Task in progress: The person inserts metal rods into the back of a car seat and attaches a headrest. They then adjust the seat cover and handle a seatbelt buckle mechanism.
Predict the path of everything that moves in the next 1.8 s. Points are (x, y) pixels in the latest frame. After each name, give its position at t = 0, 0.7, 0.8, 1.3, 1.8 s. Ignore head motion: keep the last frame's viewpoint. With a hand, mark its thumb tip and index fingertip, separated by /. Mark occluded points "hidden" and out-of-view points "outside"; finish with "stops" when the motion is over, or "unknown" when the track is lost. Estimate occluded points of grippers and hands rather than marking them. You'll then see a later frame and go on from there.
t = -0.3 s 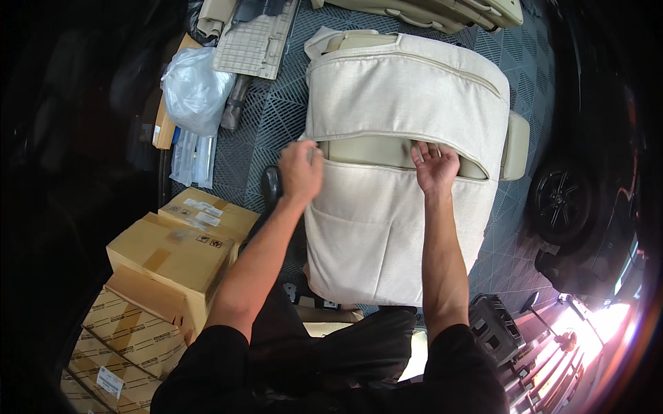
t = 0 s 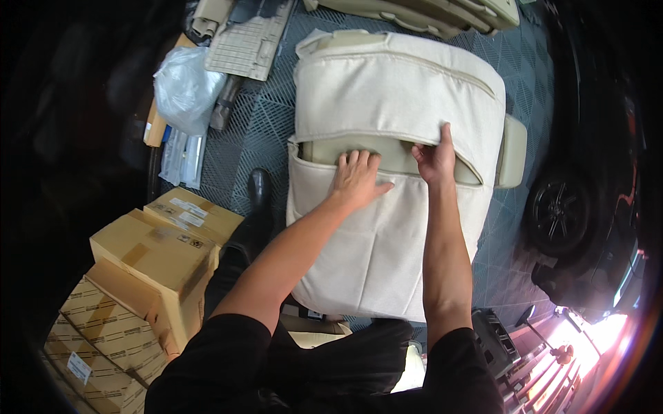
left hand: (387, 183)/(371, 158) (397, 173)/(378, 166) (397, 172)/(380, 165) (380, 174)/(369, 150) (363, 142)/(369, 139)
right hand: (444, 122)/(423, 129) (427, 144)/(426, 167) (427, 145)/(426, 167) (428, 148)/(426, 170) (423, 141)/(423, 168)

